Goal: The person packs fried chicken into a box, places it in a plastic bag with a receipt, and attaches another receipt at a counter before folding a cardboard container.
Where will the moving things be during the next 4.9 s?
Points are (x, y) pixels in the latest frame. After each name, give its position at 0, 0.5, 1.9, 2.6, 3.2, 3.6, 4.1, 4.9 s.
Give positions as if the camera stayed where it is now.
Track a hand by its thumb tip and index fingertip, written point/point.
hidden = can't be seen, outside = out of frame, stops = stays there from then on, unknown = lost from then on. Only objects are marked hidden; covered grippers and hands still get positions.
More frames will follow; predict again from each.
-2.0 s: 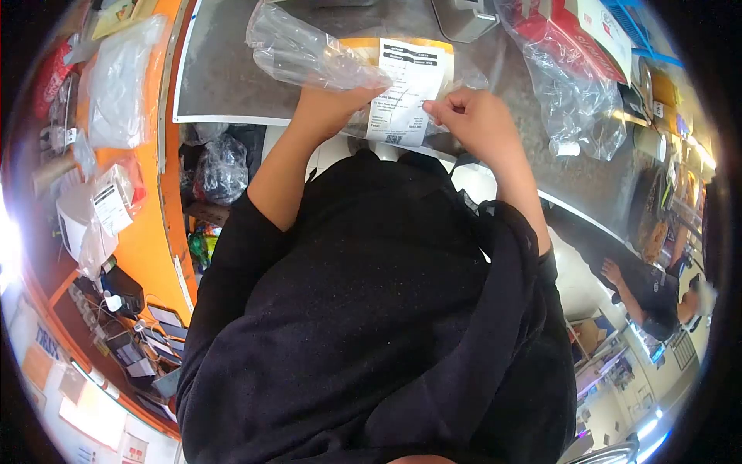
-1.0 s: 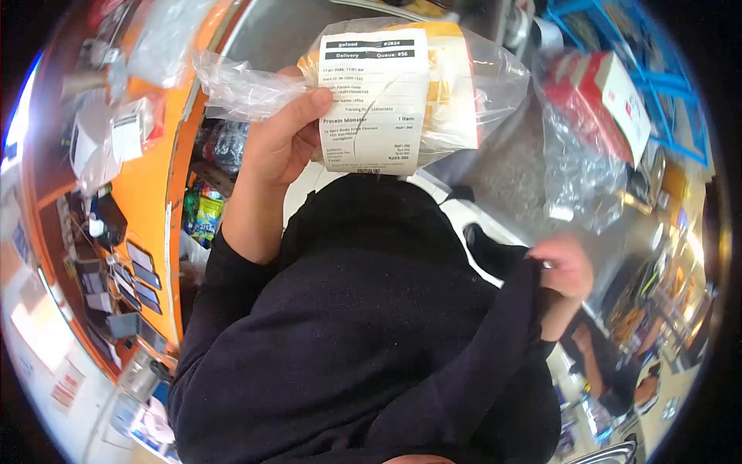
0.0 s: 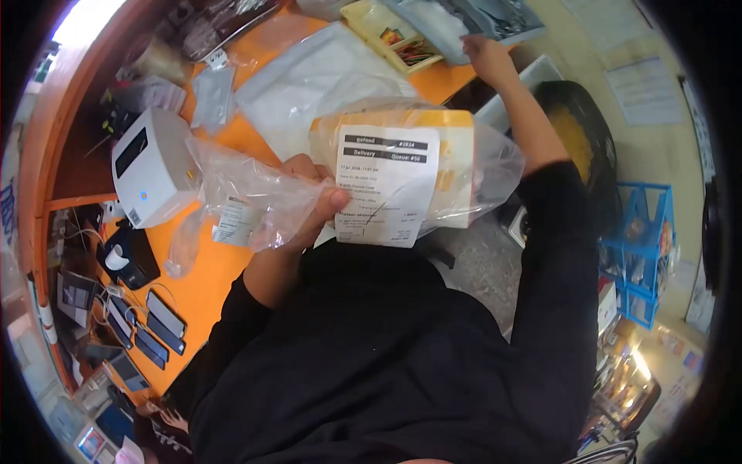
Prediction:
food box in clear plastic bag with attached receipt: (400, 168) (363, 125) (428, 225) (424, 213) (426, 208) (432, 203) (429, 202) (422, 207)
left hand: (345, 192)/(315, 195) (323, 155)/(296, 163) (433, 198)/(430, 197) (425, 224)/(425, 197) (417, 228)/(422, 216) (425, 212)/(426, 203) (423, 216)/(424, 209) (432, 225)/(430, 218)
right hand: (463, 46)/(461, 43) (409, 19)/(408, 14) (450, 234)/(455, 231) (438, 211)/(437, 207) (433, 215)/(433, 207) (439, 212)/(440, 205) (446, 209)/(445, 201) (445, 214)/(443, 209)

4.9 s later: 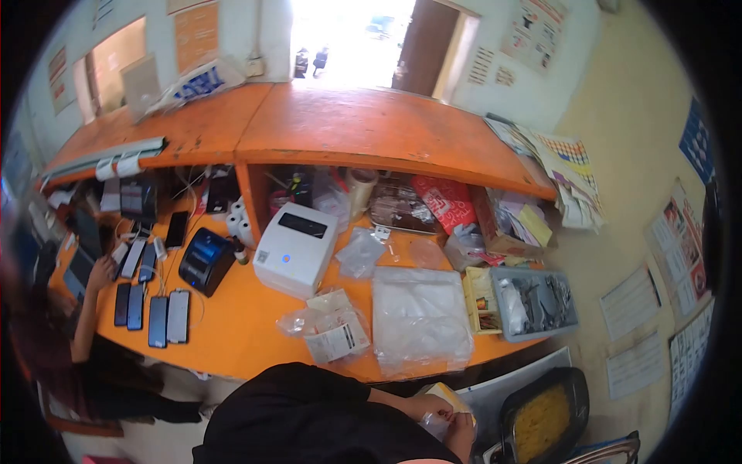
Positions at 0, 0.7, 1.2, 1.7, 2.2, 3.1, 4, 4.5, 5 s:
food box in clear plastic bag with attached receipt: (444, 412) (437, 429) (151, 305) (87, 121) (100, 123) (106, 125) (73, 142) (155, 123) (256, 96)
left hand: (445, 424)/(444, 421) (428, 413)/(436, 406) (84, 264)/(102, 265) (81, 94)/(82, 99) (98, 116)/(85, 110) (101, 114)/(85, 115) (48, 114)/(59, 115) (130, 55)/(134, 63) (322, 63)/(308, 55)
right hand: (455, 422)/(456, 418) (493, 444)/(501, 434) (393, 396)/(397, 386) (280, 288)/(284, 279) (278, 252)/(283, 239) (256, 243)/(261, 232) (256, 261)/(260, 245) (275, 300)/(276, 288) (342, 309)/(341, 301)

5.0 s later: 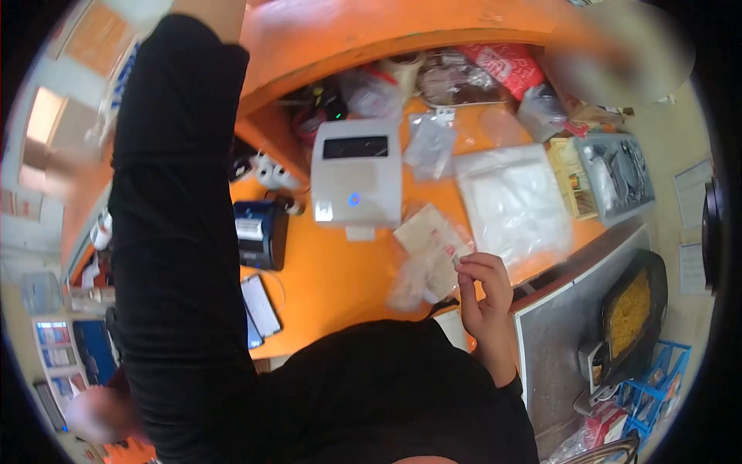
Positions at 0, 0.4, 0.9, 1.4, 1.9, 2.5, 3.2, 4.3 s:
food box in clear plastic bag with attached receipt: (219, 26) outside stops
long white printed receipt: (248, 229) (248, 229) (248, 229) (248, 229) (248, 229) (258, 228) (308, 275) (253, 301)
small white printed label: (361, 233) (361, 233) (361, 233) (361, 233) (361, 233) (361, 233) (361, 233) (308, 272)
left hand: outside outside (223, 236)/(215, 223) (254, 264)/(229, 246) (262, 255)/(242, 240) (264, 246)/(251, 232) (301, 285)/(297, 285) (240, 288)/(236, 268)
right hand: (466, 272)/(464, 267) (498, 176)/(494, 167) outside outside (307, 285)/(294, 277) (355, 296)/(353, 282) (370, 262)/(381, 247) (320, 268)/(328, 260)

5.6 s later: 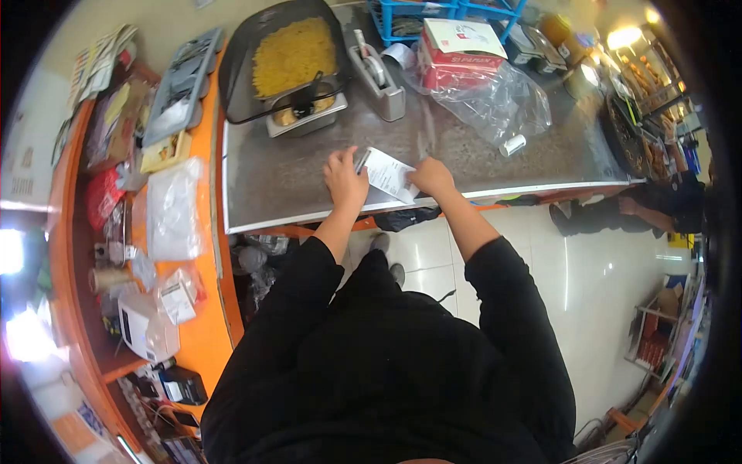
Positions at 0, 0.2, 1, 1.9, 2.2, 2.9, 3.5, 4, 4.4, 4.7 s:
long white printed receipt: (387, 174) (392, 149) (419, 125) (435, 127) stops
small white printed label: hidden hidden (551, 261) (619, 317) (623, 290) (657, 299) (675, 298) (679, 265) (664, 233) hidden
brown cardboard food container: hidden hidden hidden hidden hidden hidden hidden hidden (652, 185) (636, 179)
left hand: (362, 170)/(354, 149) (398, 165)/(388, 142) (412, 128)/(373, 117) (445, 137)/(416, 132) (425, 133)/(398, 129) (655, 292)/(655, 289) (675, 295)/(673, 296) (680, 258)/(678, 260) (653, 196)/(650, 195) (635, 177)/(631, 176)
right hand: (407, 176)/(417, 175) (412, 149)/(422, 148) (557, 256)/(552, 258) (626, 315)/(620, 316) (629, 288)/(624, 288) (659, 301)/(660, 296) (678, 298)/(678, 297) (680, 264)/(679, 262) (663, 227)/(662, 227) (649, 203)/(646, 205)

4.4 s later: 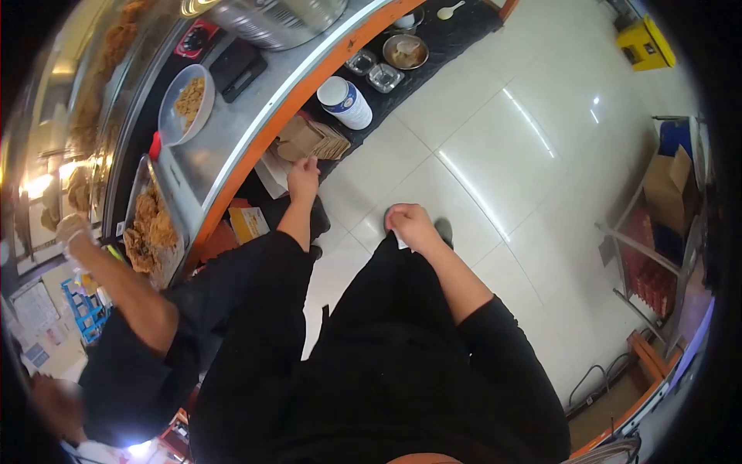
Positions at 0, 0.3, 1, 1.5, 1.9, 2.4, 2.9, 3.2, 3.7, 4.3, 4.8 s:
small white printed label: (401, 240) hidden hidden hidden hidden hidden hidden (144, 367) (124, 395) (120, 360) (124, 340)
brown cardboard food container: (297, 139) (301, 135) (309, 144) (361, 265) (306, 358) (214, 403) (138, 319) (126, 332) stops
left hand: (316, 161)/(313, 166) (306, 124)/(298, 133) (289, 147)/(292, 149) (376, 296)/(377, 287) (303, 390)/(296, 387) (263, 427)/(259, 424) (302, 418)/(308, 418) (221, 411)/(225, 411) (125, 400)/(125, 396) (119, 365)/(118, 362) (125, 353)/(117, 346)
right hand: (395, 220)/(391, 225) (355, 158)/(361, 161) (326, 133)/(326, 129) (390, 297)/(369, 274) (322, 366)/(324, 362) (220, 414)/(219, 408) (141, 342)/(140, 336) (134, 367)/(132, 362) (119, 395)/(116, 392) (108, 360)/(104, 357) (133, 334)/(135, 327)

